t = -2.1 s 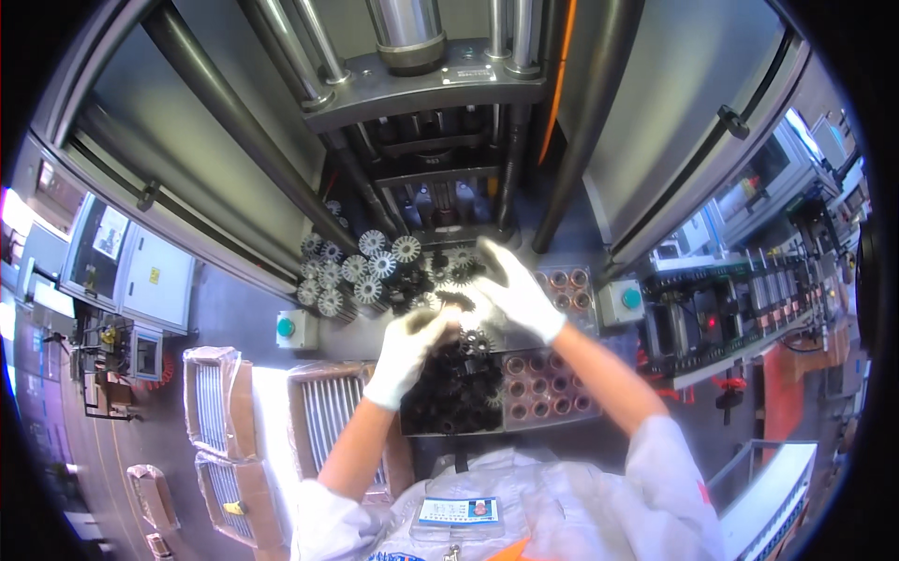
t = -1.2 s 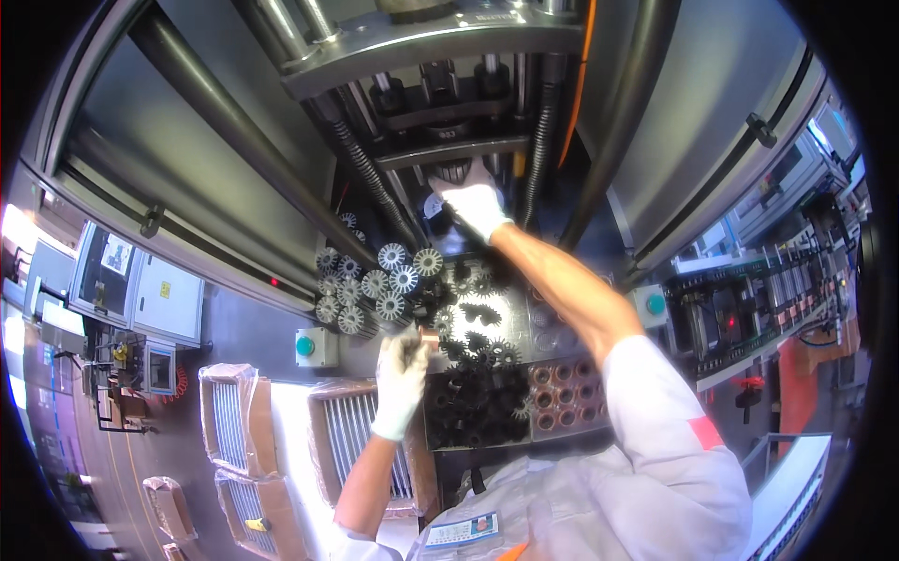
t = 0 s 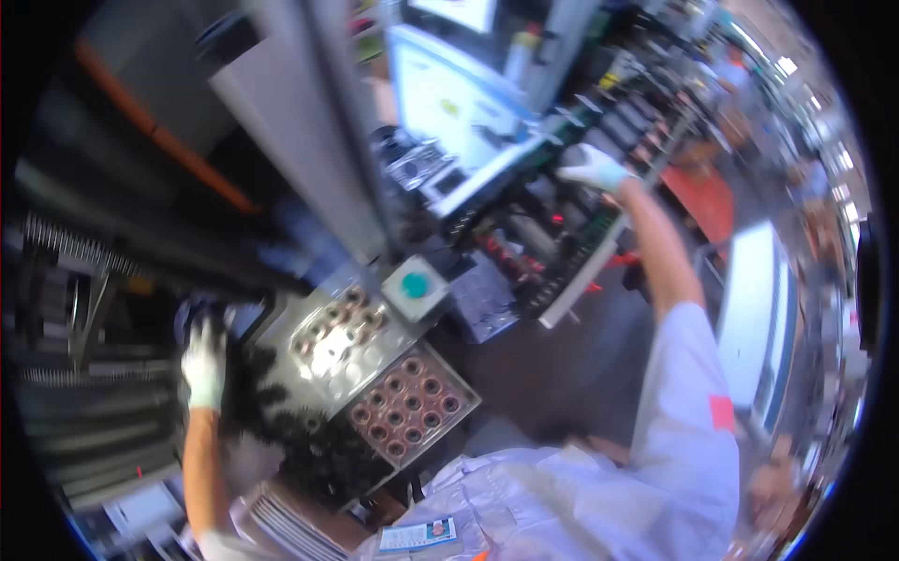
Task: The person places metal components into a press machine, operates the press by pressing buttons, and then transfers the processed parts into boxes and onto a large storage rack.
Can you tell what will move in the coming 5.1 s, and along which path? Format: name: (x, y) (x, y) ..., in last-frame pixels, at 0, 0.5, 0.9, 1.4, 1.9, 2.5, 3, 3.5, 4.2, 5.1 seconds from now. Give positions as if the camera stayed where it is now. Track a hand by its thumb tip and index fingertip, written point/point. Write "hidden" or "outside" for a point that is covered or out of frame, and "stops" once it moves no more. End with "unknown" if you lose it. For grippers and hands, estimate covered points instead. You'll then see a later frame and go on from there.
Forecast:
black star-shaped end cap: hidden hidden (293, 372) (300, 410) (155, 288) hidden hidden hidden hidden hidden
slotted steel rotor core: hidden hidden hidden (216, 456) (207, 460) (143, 321) (188, 293) (173, 309) stops
black star-shaped end cap: hidden hidden hidden hidden hidden hidden hidden (279, 401) (165, 291) (150, 314)
steel shaft: hidden hidden hidden hidden hidden hidden hidden hidden (291, 514) (85, 263)
left hand: (224, 327)/(210, 312) (191, 395)/(169, 378) (220, 475)/(200, 462) (229, 463)/(213, 459) (223, 473)/(203, 476) (159, 331)/(139, 328) (170, 307)/(163, 292) (241, 499)/(235, 493) (306, 517)/(302, 512) (102, 261)/(112, 269)
right hand: (568, 175)/(584, 148) (325, 393)/(307, 367) (299, 368)/(287, 360) (304, 409)/(288, 397) (162, 282)/(150, 270) (264, 344)/(261, 330) (280, 369)/(275, 367) (302, 372)/(279, 362) (175, 272)/(167, 259) (348, 348)/(330, 332)

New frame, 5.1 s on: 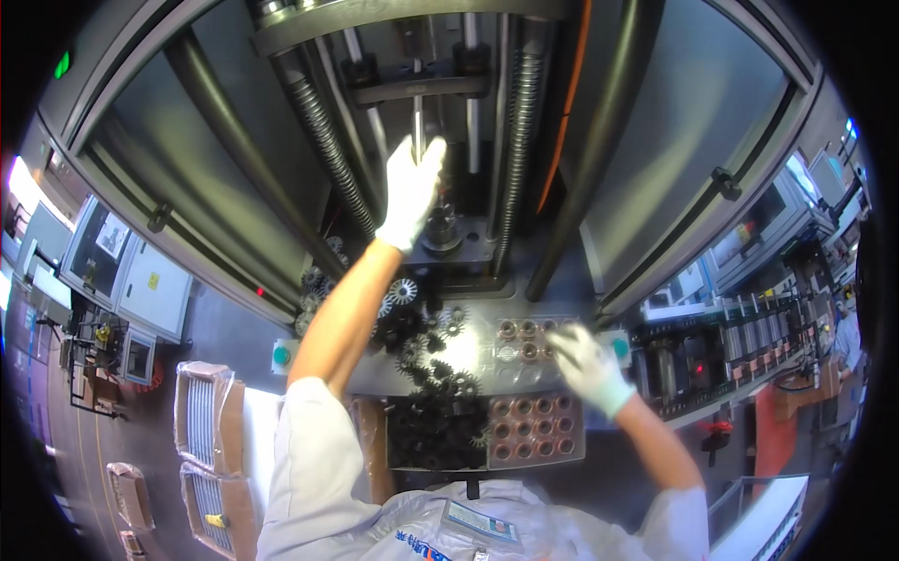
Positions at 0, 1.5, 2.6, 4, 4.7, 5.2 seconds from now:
left hand: (440, 143)/(438, 156) (347, 560)/outside outside unknown
right hand: (558, 355)/(552, 337) (445, 346)/(425, 344) outside (344, 547)/(349, 558) (351, 553)/(356, 549) (306, 536)/(310, 526)

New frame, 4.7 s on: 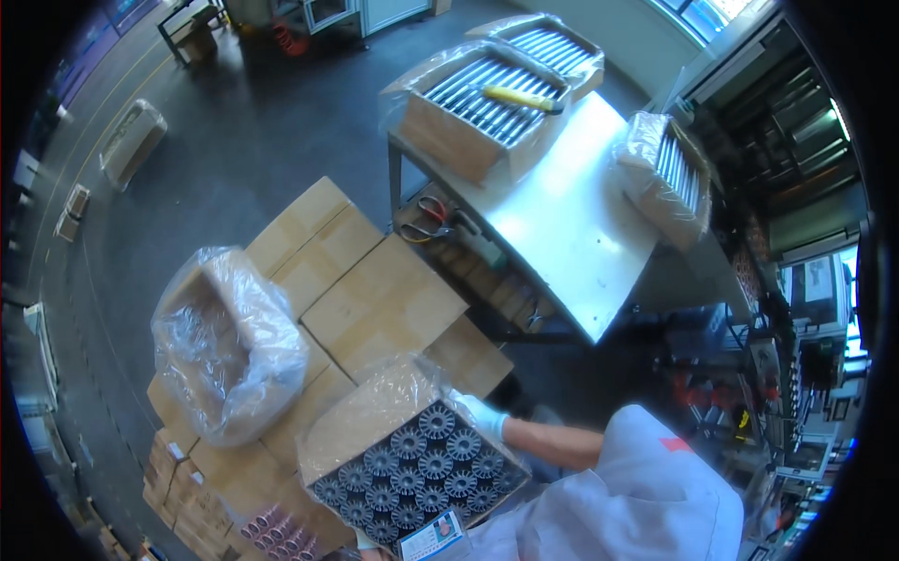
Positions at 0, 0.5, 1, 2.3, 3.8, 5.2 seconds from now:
cardboard box of rotor cores: (410, 466) (412, 436) (432, 386) (453, 381) stops
right hand: (441, 401)/(435, 397) (465, 362)/(458, 348) (481, 324)/(472, 313) (595, 448)/(592, 435) (763, 251)/(768, 251) (738, 476)/(747, 476)

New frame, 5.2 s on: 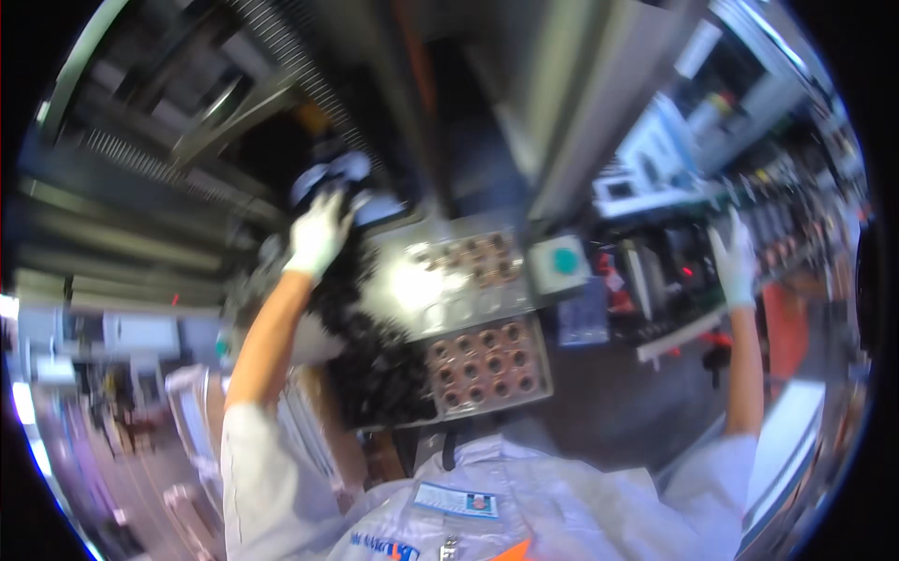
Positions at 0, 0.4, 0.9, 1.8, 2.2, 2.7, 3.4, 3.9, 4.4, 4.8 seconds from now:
black star-shaped end cap: hidden hidden hidden (257, 190) (298, 165) (296, 185) hidden hidden hidden hidden
slotted steel rotor core: hidden hidden hidden (254, 336) (261, 291) (275, 145) (298, 179) stops
black star-shaped end cap: hidden hidden hidden hidden hidden hidden (380, 271) (320, 279) (303, 150) (291, 168)
steel shaft: hidden hidden hidden hidden hidden hidden hidden hidden (297, 432) (251, 306)
left hand: (349, 215)/(337, 190) (307, 250)/(290, 221) (265, 345)/(248, 318) (266, 355)/(241, 353) (267, 309)/(240, 308) (290, 166)/(268, 146) (282, 228)/(273, 211) (298, 404)/(286, 399) (314, 455)/(316, 447) (274, 333)/(272, 322)
right hand: (715, 234)/(729, 211) (415, 343)/(405, 314) (312, 317)/(313, 302) (294, 179)/(285, 166) (327, 147)/(322, 131) (377, 286)/(376, 277) (400, 261)/(385, 244) (341, 269)/(331, 250) (323, 148)/(316, 136) (335, 162)/(300, 147)

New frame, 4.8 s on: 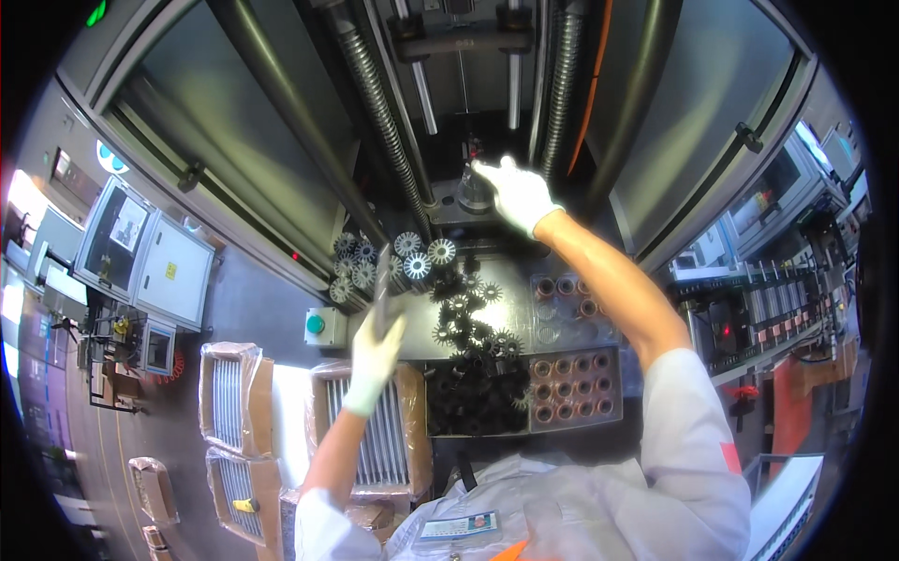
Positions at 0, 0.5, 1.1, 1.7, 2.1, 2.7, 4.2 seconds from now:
steel shaft: (382, 288) (441, 88) hidden hidden hidden hidden hidden
copper commutator ring: hidden hidden hidden hidden hidden (430, 519) outside
left hand: (403, 319)/(396, 309) (465, 97)/(457, 117) (531, 201)/(503, 161) (558, 317)/(556, 298) (575, 317)/(577, 307) (438, 529)/(432, 513) outside
right hand: (505, 186)/(476, 163) (628, 357)/(624, 338) (655, 317)/(657, 293) (621, 329)/(618, 304) (592, 362)/(586, 343) (395, 503)/(374, 509) (360, 339)/(364, 314)

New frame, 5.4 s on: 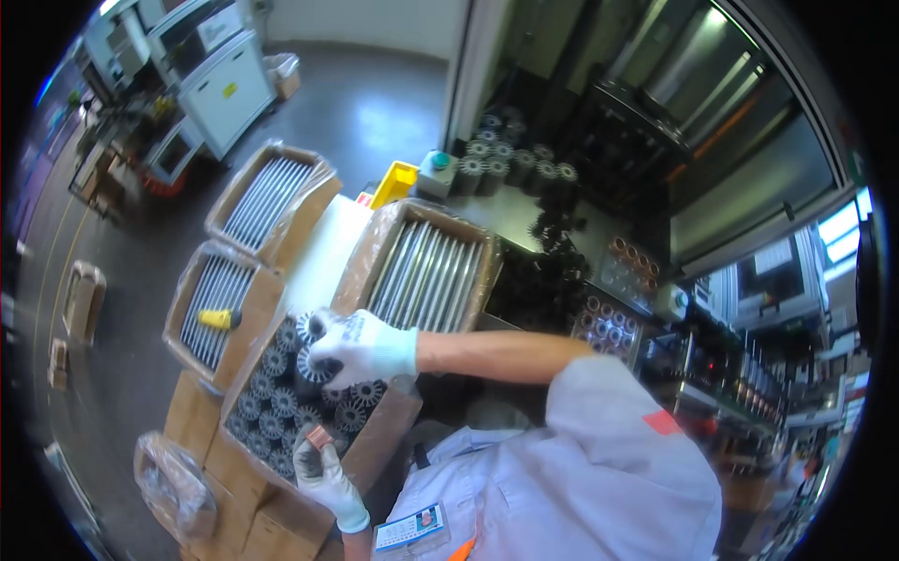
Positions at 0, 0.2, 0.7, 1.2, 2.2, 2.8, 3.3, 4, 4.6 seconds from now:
slotted steel rotor core: hidden hidden hidden hidden (599, 135) (695, 310) (724, 362) hidden hidden
copper commutator ring: (319, 438) (376, 389) (508, 348) (527, 282) (549, 234) hidden hidden (604, 174) hidden
pair of slotted steel rotor cores: (315, 348) (406, 252) (506, 187) (510, 185) (510, 185) hidden hidden hidden hidden
left hand: (326, 445)/(316, 437) (380, 398)/(369, 388) (496, 367)/(490, 356) (511, 300)/(509, 291) (530, 245)/(519, 244) (575, 159)/(576, 152) (575, 174)/(579, 154) (533, 159)/(536, 135) (472, 212)/(488, 192)
right hand: (336, 384)/(319, 365) (403, 287)/(405, 255) (491, 208)/(494, 199) (584, 179)/(609, 168) (585, 137)/(603, 136) (688, 312)/(698, 307) (717, 361)/(730, 362) (588, 248)/(587, 228) (600, 252)/(596, 239)

